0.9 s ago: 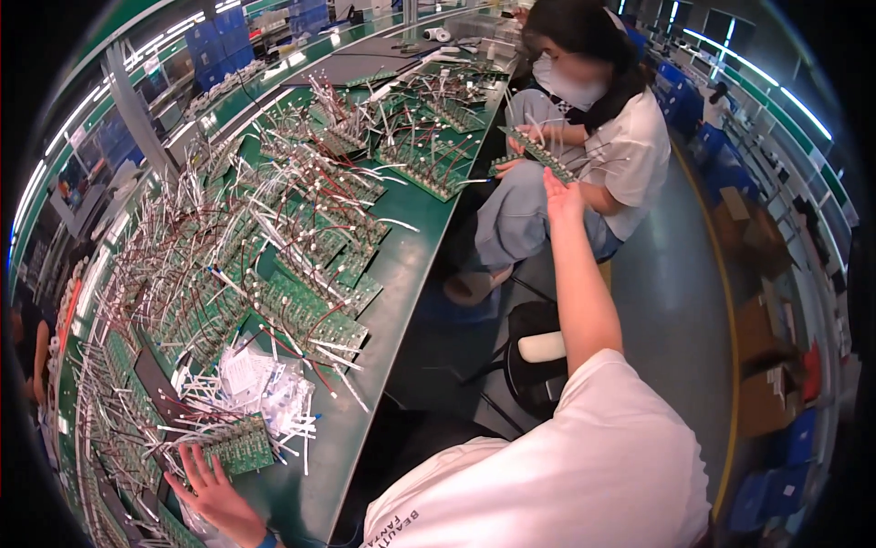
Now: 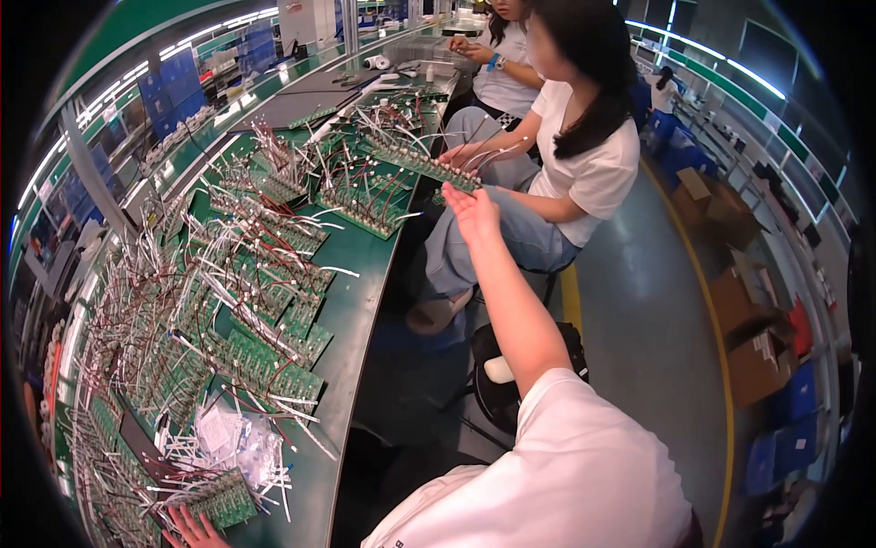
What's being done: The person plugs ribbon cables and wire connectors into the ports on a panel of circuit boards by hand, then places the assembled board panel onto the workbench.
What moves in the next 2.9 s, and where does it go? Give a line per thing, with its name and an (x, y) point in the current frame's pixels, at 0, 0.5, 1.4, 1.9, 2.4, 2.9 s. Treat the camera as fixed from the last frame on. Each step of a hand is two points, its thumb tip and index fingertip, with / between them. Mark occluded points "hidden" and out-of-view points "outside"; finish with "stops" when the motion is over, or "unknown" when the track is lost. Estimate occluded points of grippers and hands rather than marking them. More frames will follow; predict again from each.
green circuit board panel with cables: (427, 166) (429, 139) (408, 112) stops
left hand: outside/(161, 524) outside/(159, 524) outside/(164, 523) outside/(160, 523) outside (251, 524)/(249, 494)
right hand: (474, 188)/(461, 181) (467, 168)/(453, 160) (642, 412)/(414, 536) outside (413, 525)/(380, 525) (325, 381)/(324, 362)

